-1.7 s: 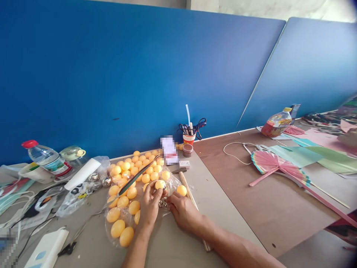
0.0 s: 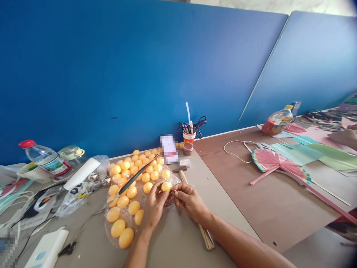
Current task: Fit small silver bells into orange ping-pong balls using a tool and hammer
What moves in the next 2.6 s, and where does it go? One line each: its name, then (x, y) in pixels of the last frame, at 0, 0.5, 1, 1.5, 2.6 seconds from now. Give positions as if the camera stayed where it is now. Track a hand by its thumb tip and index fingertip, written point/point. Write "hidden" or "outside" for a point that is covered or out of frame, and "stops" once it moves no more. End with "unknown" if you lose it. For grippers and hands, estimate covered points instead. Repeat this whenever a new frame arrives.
left hand: (168, 188)/(165, 182) (170, 190)/(167, 183) (170, 190)/(168, 184) (170, 191)/(167, 184) (173, 194)/(170, 186)

